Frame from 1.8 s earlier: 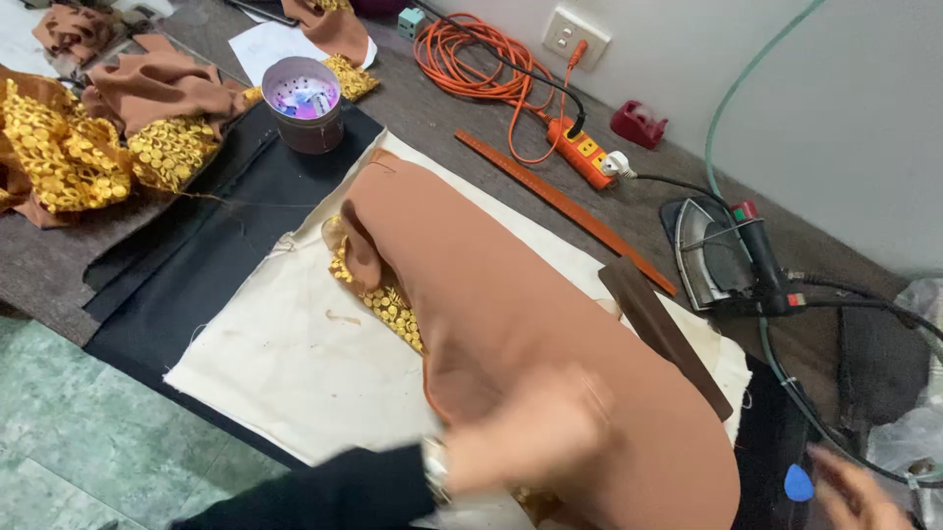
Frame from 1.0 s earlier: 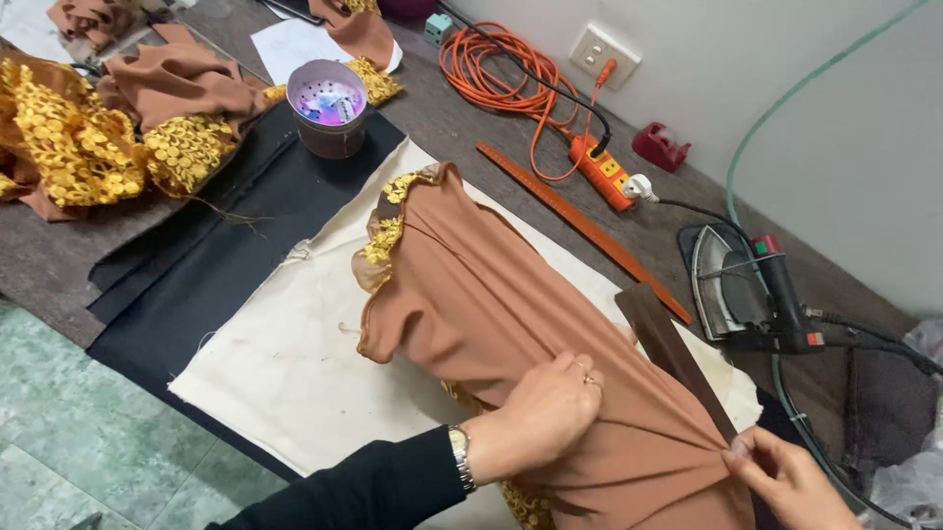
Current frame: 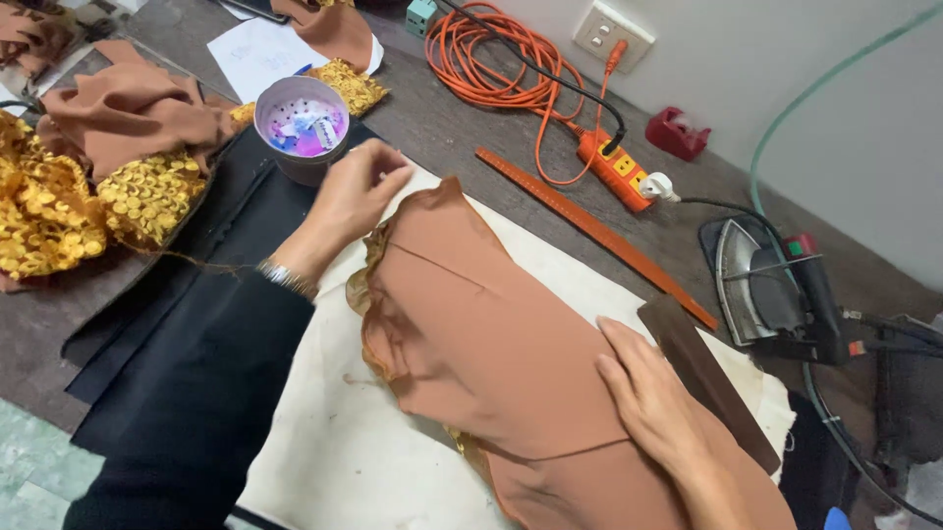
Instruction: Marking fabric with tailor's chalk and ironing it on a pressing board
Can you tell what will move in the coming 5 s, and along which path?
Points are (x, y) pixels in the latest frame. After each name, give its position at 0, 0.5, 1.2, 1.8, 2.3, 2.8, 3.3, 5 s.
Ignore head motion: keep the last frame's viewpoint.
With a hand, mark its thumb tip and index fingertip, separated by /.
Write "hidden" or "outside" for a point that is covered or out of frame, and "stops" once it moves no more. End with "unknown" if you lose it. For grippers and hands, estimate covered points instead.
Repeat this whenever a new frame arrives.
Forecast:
tan garment with yellow lace: (523, 368) (534, 361) (534, 361) (478, 377) (488, 388) (522, 388) stops
steam iron: (774, 290) (779, 295) (808, 298) (570, 323) (496, 292) (416, 243) (564, 314) (768, 273)
dark wooden pressing block: (707, 383) (707, 383) (707, 383) (707, 383) (707, 383) (707, 383) hidden (682, 344)
left hand: (409, 171)/(402, 172) (370, 234)/(367, 226) (320, 275)/(318, 261) (385, 242)/(367, 232) (356, 232)/(360, 237) (205, 254)/(217, 263) (248, 267)/(255, 276) (323, 245)/(323, 246)
right hand: (604, 359)/(600, 324) (840, 293)/(856, 290) (768, 245)/(785, 285) (582, 323)/(590, 307) (464, 274)/(520, 263) (351, 210)/(440, 204) (540, 279)/(564, 279) (689, 387)/(706, 347)

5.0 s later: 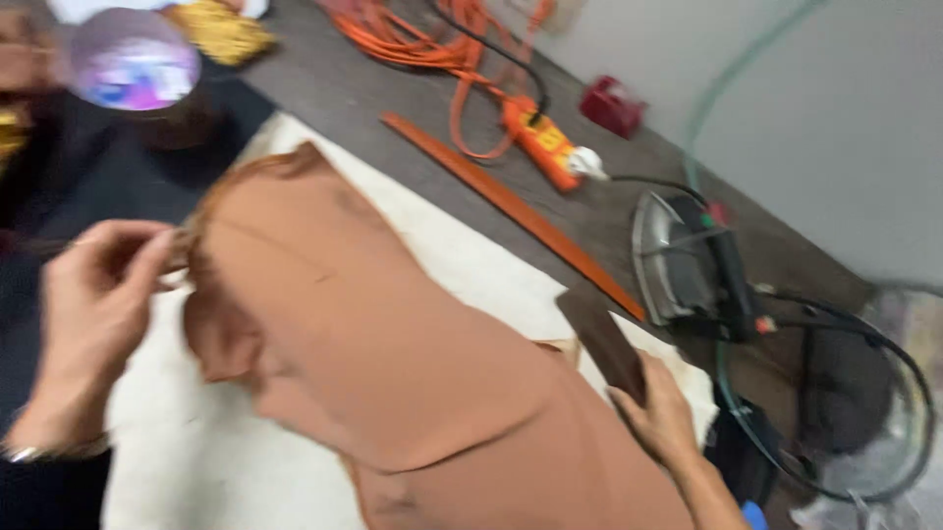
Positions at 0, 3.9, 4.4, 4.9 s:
tan garment with yellow lace: (420, 383) outside (380, 466) (431, 494)
dark wooden pressing block: (604, 346) (644, 366) stops
right hand: (610, 391)/(631, 348) outside outside (692, 518)/(685, 526)

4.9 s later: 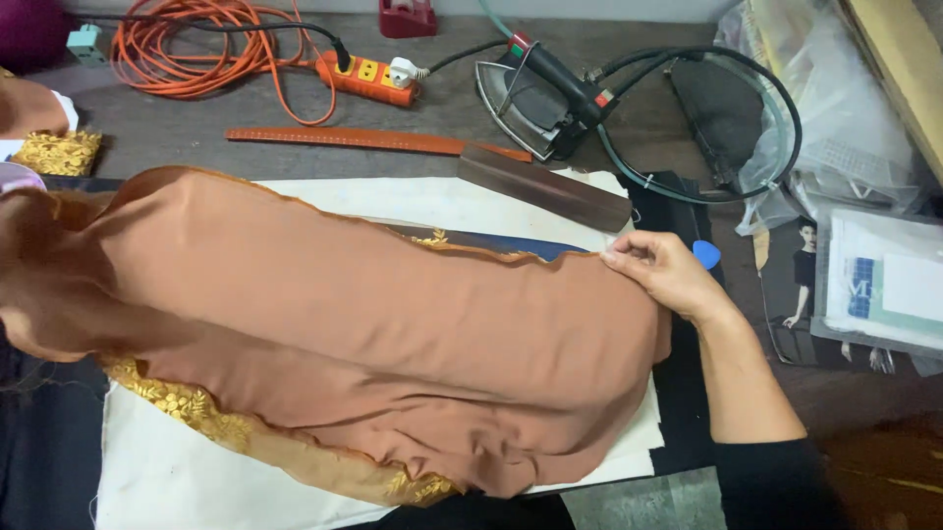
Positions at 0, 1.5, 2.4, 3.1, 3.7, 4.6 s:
tan garment with yellow lace: (361, 331) (370, 447) (279, 412) (412, 450) (427, 371) (452, 357)
left hand: (110, 216)/(82, 231) (441, 375)/(455, 388) (208, 256)/(217, 307) unknown
right hand: (602, 255)/(603, 266) (654, 326)/(635, 320) (435, 420)/(463, 420) (723, 403)/(732, 405) (650, 335)/(647, 327) (641, 242)/(636, 242)

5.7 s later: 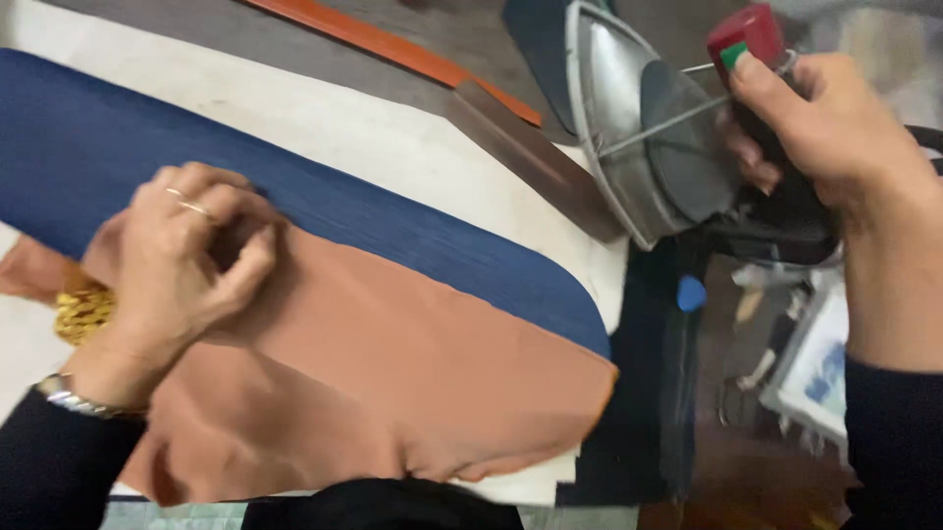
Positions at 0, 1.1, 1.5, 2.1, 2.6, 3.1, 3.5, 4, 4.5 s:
tan garment with yellow lace: (354, 368) (308, 373) (289, 382) (306, 391) (309, 349) (313, 367) (314, 390) (296, 345) (288, 321)
steam iron: (685, 147) (531, 346) (446, 315) (230, 281) (488, 352) (591, 379) (315, 323) (550, 87) (578, 62)
left hand: (262, 227)/(271, 222) (264, 224)/(221, 223) (209, 238)/(167, 240) (113, 223)/(80, 206) (131, 198)/(85, 181) (119, 220)/(83, 209) (117, 237)/(91, 211) (112, 216)/(83, 212) (137, 231)/(95, 231)
right hand: (726, 56)/(746, 131) (546, 359)/(572, 347) (446, 314)/(492, 298) (168, 264)/(322, 237) (472, 324)/(569, 336) (610, 368)/(627, 359) (297, 287)/(400, 279) outside/(596, 57) outside/(627, 4)

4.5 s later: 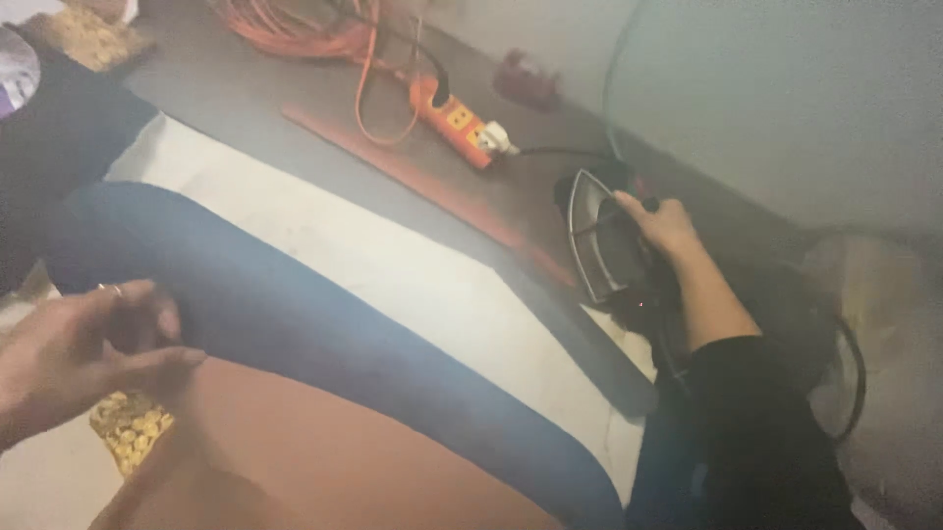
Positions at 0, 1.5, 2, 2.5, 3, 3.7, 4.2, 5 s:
tan garment with yellow lace: (309, 464) (320, 490) (343, 523) outside outside outside outside (406, 513)
dark wooden pressing block: (575, 336) (586, 510) (571, 359) (576, 377) stops
left hand: (202, 352)/(166, 347) (212, 319)/(185, 307) (216, 370)/(200, 345) (271, 488)/(262, 471) outside outside (439, 419)/(406, 394) (423, 434)/(420, 388)
right hand: (622, 199)/(666, 211) outside/(643, 515) (576, 397)/(600, 354) (449, 485)/(446, 401) outside outside (627, 525)/outside (622, 219)/(629, 231)

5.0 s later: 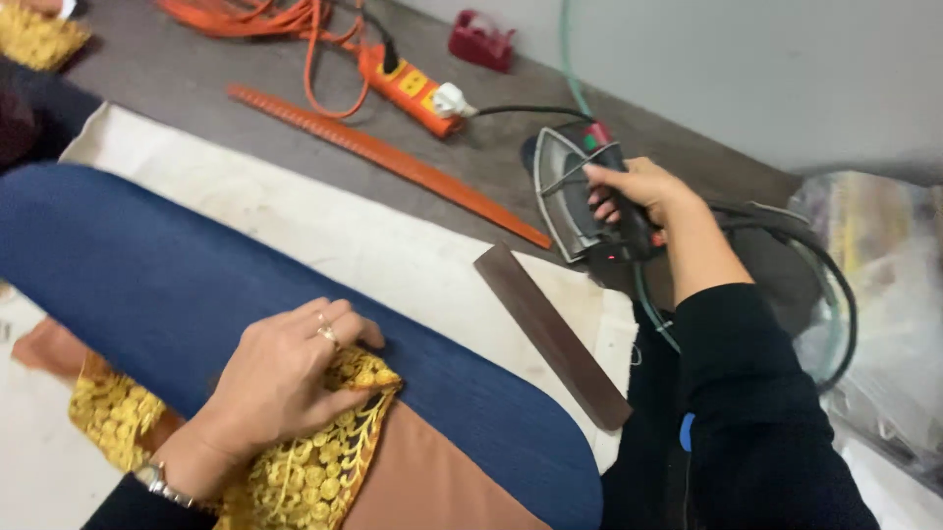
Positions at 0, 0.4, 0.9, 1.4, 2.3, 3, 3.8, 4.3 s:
tan garment with yellow lace: (361, 471) (355, 497) outside outside outside (350, 512) (372, 435) outside
steam iron: (589, 194) (629, 243) outside outside outside (682, 399) (585, 204) (592, 211)
dark wooden pressing block: (551, 337) (551, 337) (551, 337) (551, 337) (551, 337) (551, 337) (551, 337) (558, 307)
left hand: (378, 394)/(370, 348) (384, 376)/(372, 329) (388, 425)/(370, 387) (325, 452)/(369, 389) (312, 427)/(350, 384) (314, 439)/(358, 392) (312, 407)/(367, 367) (321, 421)/(361, 373)
right hand: (588, 173)/(597, 186) (648, 192)/(666, 221) outside outside outside (708, 352)/(728, 404) (586, 181)/(620, 149) (561, 350)/(586, 301)

